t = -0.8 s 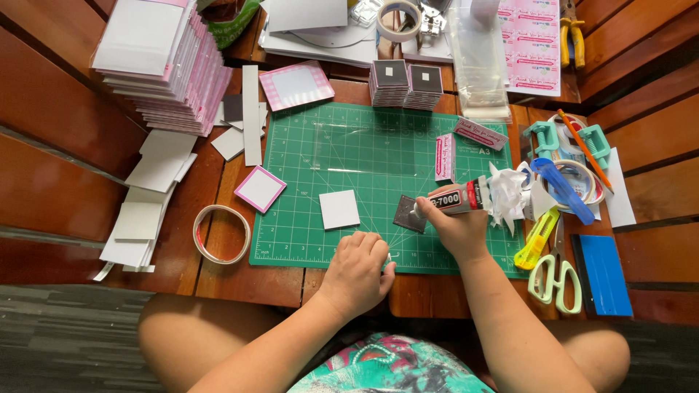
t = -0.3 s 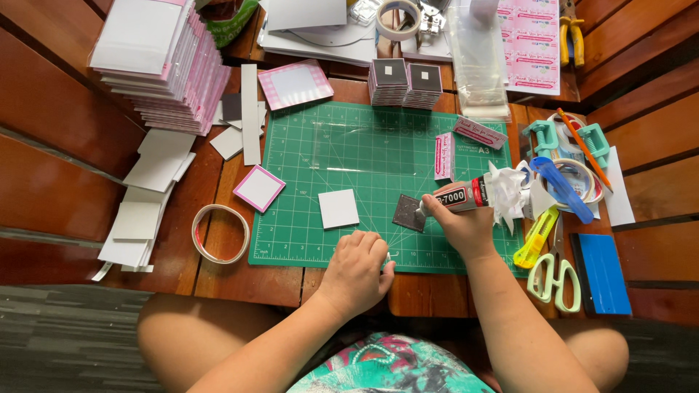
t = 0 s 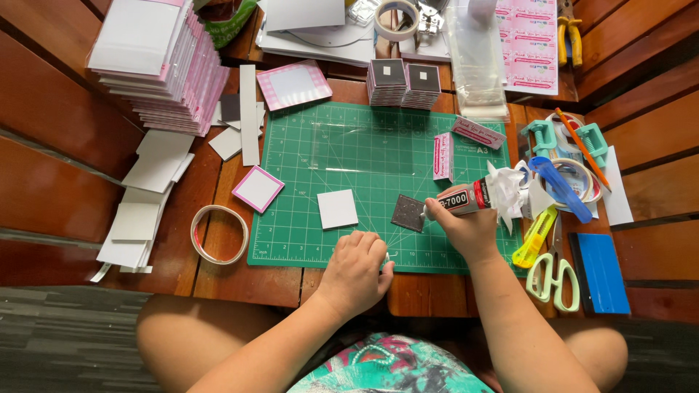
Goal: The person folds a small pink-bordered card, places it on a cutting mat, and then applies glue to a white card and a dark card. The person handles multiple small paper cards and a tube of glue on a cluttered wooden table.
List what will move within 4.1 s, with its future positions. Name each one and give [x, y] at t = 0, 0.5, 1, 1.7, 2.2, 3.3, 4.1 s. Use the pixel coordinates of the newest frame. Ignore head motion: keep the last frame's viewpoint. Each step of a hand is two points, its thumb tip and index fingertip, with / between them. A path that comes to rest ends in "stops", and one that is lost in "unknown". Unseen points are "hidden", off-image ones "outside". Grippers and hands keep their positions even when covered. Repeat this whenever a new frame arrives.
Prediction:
B-7000 glue tube: [462, 199] [454, 205] [498, 192] [475, 188] [474, 188] [468, 193] [467, 199]
small white glue cap: [387, 258] [386, 256] hidden hidden hidden hidden [408, 204]
left hand: [390, 265]/[377, 258] [396, 267]/[375, 263] [378, 224]/[384, 246] [413, 201]/[422, 217] [412, 201]/[423, 216] [415, 211]/[408, 218] [432, 218]/[408, 196]
right hand: [430, 200]/[439, 197] [422, 209]/[430, 203] [483, 198]/[473, 177] [470, 182]/[441, 181] [465, 182]/[439, 180] [441, 193]/[428, 189] [448, 195]/[427, 188]

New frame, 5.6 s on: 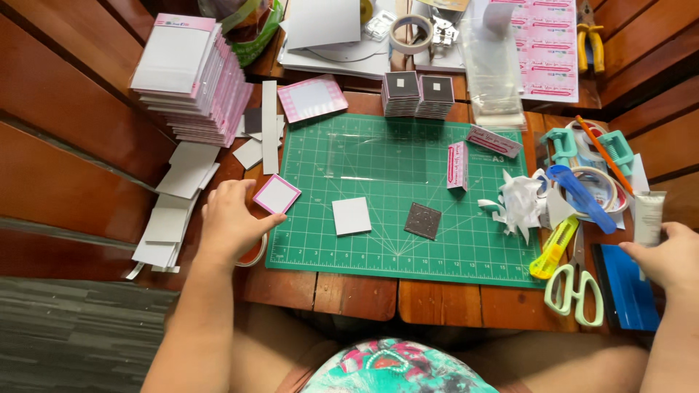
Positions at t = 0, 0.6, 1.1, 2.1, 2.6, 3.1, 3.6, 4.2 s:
B-7000 glue tube: [648, 224] [639, 226] [626, 230] stops
dark square card: [423, 221] [423, 221] [423, 221] [415, 252] [406, 220] [406, 223] [456, 219] [489, 219]
small pink-bordered square card: [276, 195] [277, 190] [278, 190] [276, 193] [276, 193] [276, 193] [276, 192] [283, 168]
left hand: [284, 216]/[251, 182] [281, 209]/[260, 180] [281, 214]/[258, 174] [410, 274]/[410, 229] [415, 251]/[405, 202] [421, 259]/[403, 200] [280, 198]/[252, 179] [289, 169]/[278, 164]
right hand: [621, 243]/[653, 231] [585, 213]/[608, 194] [426, 248]/[422, 197] [426, 269]/[411, 207] [408, 262]/[417, 214] [403, 261]/[411, 226] [455, 251]/[459, 221] [491, 248]/[497, 218]

